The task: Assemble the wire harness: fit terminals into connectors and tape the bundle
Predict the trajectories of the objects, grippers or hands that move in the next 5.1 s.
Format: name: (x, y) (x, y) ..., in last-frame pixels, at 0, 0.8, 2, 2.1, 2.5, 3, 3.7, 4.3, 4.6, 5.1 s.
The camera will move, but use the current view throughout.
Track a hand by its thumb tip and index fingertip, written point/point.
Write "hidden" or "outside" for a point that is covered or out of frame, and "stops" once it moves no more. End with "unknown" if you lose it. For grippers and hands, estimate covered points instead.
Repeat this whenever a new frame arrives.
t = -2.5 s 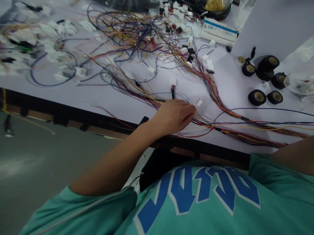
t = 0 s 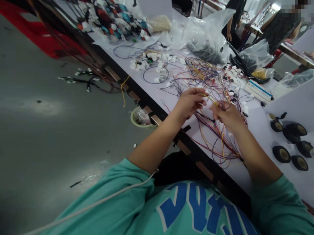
bunch of coloured harness wires: (221, 134) (234, 138) (234, 140) (234, 140) (233, 143) (236, 140) (236, 142) (240, 117) (210, 109) (194, 109)
single yellow wire: (212, 101) (214, 122) (212, 114) (213, 111) (207, 109) (197, 100) (194, 101) hidden hidden hidden
left hand: (201, 99)/(206, 93) (188, 105)/(189, 100) (187, 98)/(188, 99) (188, 99)/(186, 99) (182, 100)/(180, 97) (185, 101)/(183, 96) (217, 120)/(216, 123) (188, 113)/(190, 113) (189, 112)/(190, 112) (191, 111)/(190, 111)
right hand: (208, 105)/(212, 112) (253, 122)/(246, 125) (245, 122)/(237, 125) (245, 122)/(238, 125) (244, 123)/(233, 120) (234, 117)/(232, 114) (246, 109)/(241, 110) (254, 57)/(251, 58) (188, 66)/(185, 73) (173, 78)/(173, 82)

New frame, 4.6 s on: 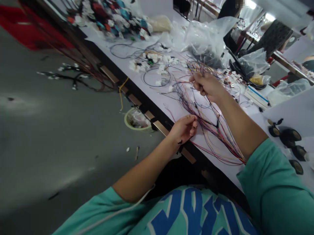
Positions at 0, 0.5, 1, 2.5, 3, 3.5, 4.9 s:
bunch of coloured harness wires: (216, 116) (199, 115) (196, 123) (183, 126) (183, 125) (198, 127) (221, 140)
small white plastic connector: hidden hidden hidden hidden hidden (165, 74) (219, 117)
left hand: (194, 118)/(195, 119) (196, 117)/(196, 118) (167, 93)/(166, 94) (161, 99)/(158, 100) (164, 93)/(161, 97) (165, 81)/(165, 79) (217, 116)/(223, 115)
right hand: (195, 73)/(192, 80) (178, 83)/(179, 88) (173, 97)/(170, 102) (169, 98)/(169, 99) (163, 98)/(163, 101) (187, 95)/(196, 100) (232, 121)/(233, 124)

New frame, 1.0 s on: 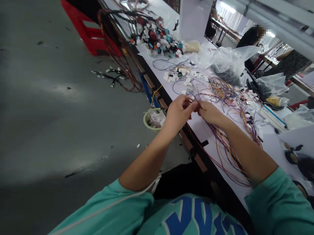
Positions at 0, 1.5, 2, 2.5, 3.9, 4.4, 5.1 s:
bunch of coloured harness wires: (213, 134) (200, 134) (200, 133) (216, 138) (234, 155) stops
small white plastic connector: hidden hidden hidden (191, 87) (234, 131) stops
left hand: (195, 104)/(194, 105) (187, 108)/(185, 108) (189, 103)/(187, 106) (190, 92)/(189, 91) (233, 131)/(238, 130) (234, 133)/(237, 132) (234, 133)/(237, 132)
right hand: (197, 108)/(194, 112) (192, 108)/(191, 109) (187, 107)/(187, 109) (211, 108)/(218, 113) (247, 138)/(248, 140) (243, 140)/(244, 141) (242, 140)/(244, 141)

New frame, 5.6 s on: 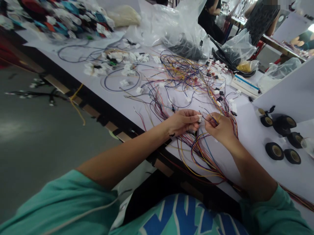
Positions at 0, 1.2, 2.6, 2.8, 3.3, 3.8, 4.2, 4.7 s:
right hand: (207, 124)/(208, 126) (202, 120)/(205, 123) (208, 118)/(210, 122) (209, 117)/(212, 123) (208, 118)/(211, 123) (205, 120)/(208, 124) (202, 121)/(206, 125) (207, 116)/(207, 121)

